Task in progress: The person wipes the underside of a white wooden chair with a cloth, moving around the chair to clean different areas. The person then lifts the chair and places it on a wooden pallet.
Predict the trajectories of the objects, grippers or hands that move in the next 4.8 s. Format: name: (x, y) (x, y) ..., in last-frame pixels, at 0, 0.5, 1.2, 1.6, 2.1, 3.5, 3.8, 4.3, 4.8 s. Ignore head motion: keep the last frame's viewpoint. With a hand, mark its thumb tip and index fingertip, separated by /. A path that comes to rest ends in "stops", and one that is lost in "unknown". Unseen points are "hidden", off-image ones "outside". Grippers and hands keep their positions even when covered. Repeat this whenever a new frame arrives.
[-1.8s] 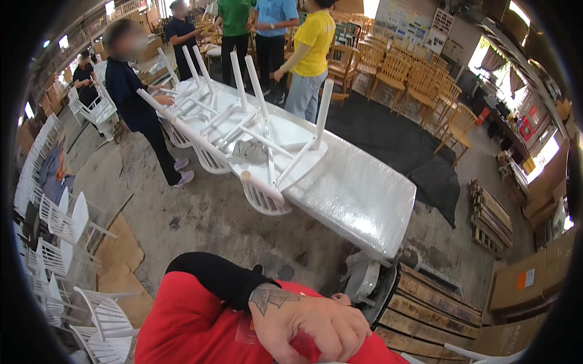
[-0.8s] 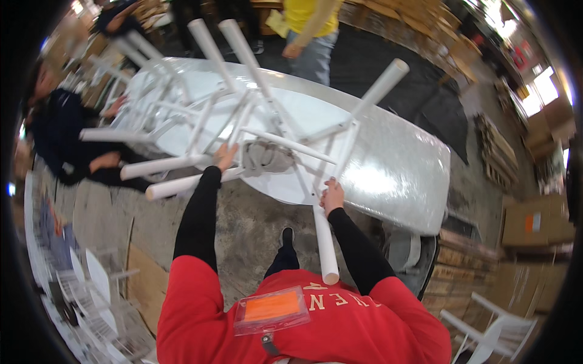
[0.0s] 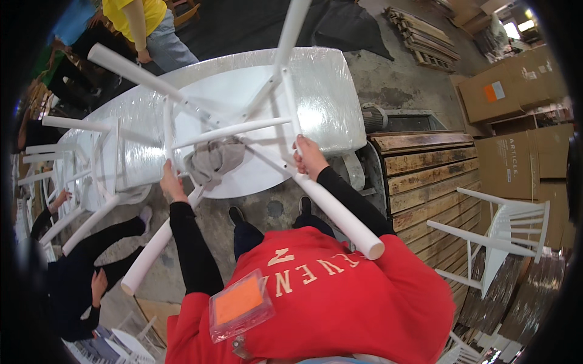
white wooden chair: (232, 135) (286, 118) (295, 121) (288, 122) (276, 138) (286, 114) (278, 111) (273, 118) (274, 120)
left hand: (166, 158)/(177, 168) (214, 130)/(221, 141) (265, 151)/(244, 144) (262, 232)/(266, 242) (208, 206)/(208, 205) (204, 198)/(180, 190) (204, 197)/(180, 189) (201, 199)/(181, 196) (203, 197)/(184, 193)
right hand: (298, 134)/(294, 147) (345, 126)/(339, 137) (345, 118)/(339, 129) (346, 119)/(338, 130) (329, 198)/(329, 199) (283, 99)/(289, 100) (280, 93)/(293, 95) (286, 95)/(296, 96) (286, 95)/(297, 97)

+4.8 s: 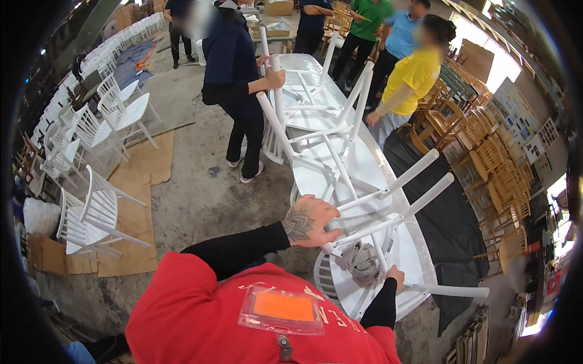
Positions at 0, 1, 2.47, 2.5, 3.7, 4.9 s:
white wooden chair: (375, 264) (376, 264) (380, 243) (380, 244) (374, 248) (381, 243)
right hand: (395, 266)/(394, 274) (396, 267)/(396, 275) (392, 258)/(392, 268) (392, 259)/(392, 268) (390, 255)/(389, 264) (387, 240)/(388, 249)

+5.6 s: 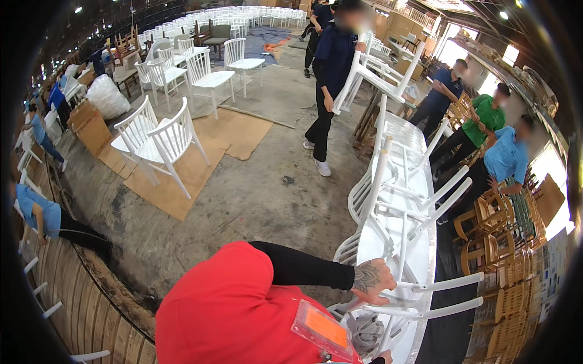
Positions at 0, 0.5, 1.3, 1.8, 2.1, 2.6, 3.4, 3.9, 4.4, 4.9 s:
white wooden chair: (383, 329) (380, 334) (388, 336) (389, 331) (389, 331) (384, 330) (369, 340) (373, 345) stops
grey cloth: (365, 331) (365, 331) (365, 331) (365, 331) (365, 331) (365, 331) (365, 331) (370, 328) (359, 320) (382, 298)
left hand: (384, 302)/(382, 289) (391, 295)/(393, 292) outside outside/(335, 361) (396, 315)/(397, 308) (390, 293)/(381, 279) (374, 299)/(383, 279) (362, 296)/(375, 283) (364, 291)/(373, 287) (366, 296)/(387, 286)
right hand: (390, 344)/(383, 351) (386, 350)/(379, 357) (384, 352)/(377, 359) (381, 350)/(377, 357) (385, 352)/(379, 359) (385, 354)/(379, 360) (392, 352)/(387, 356) (359, 321)/(368, 329) (354, 321)/(353, 325) (352, 298)/(355, 297)

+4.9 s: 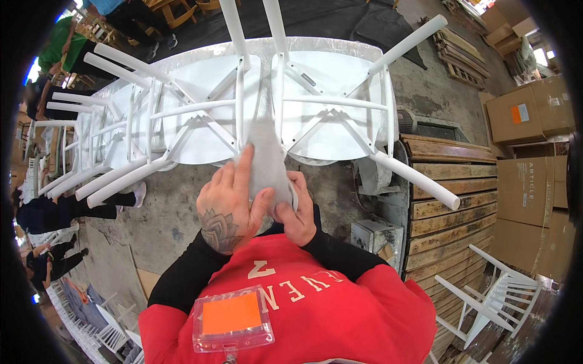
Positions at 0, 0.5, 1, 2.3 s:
grey cloth: (269, 168) (259, 185) (272, 203) (185, 136)
left hand: (271, 191)/(247, 156) (269, 189)/(238, 138) (281, 187)/(249, 137) (192, 133)/(182, 119)
right hand: (276, 195)/(274, 180) (251, 193)/(246, 177) (283, 189)/(268, 179) (317, 217)/(322, 212)

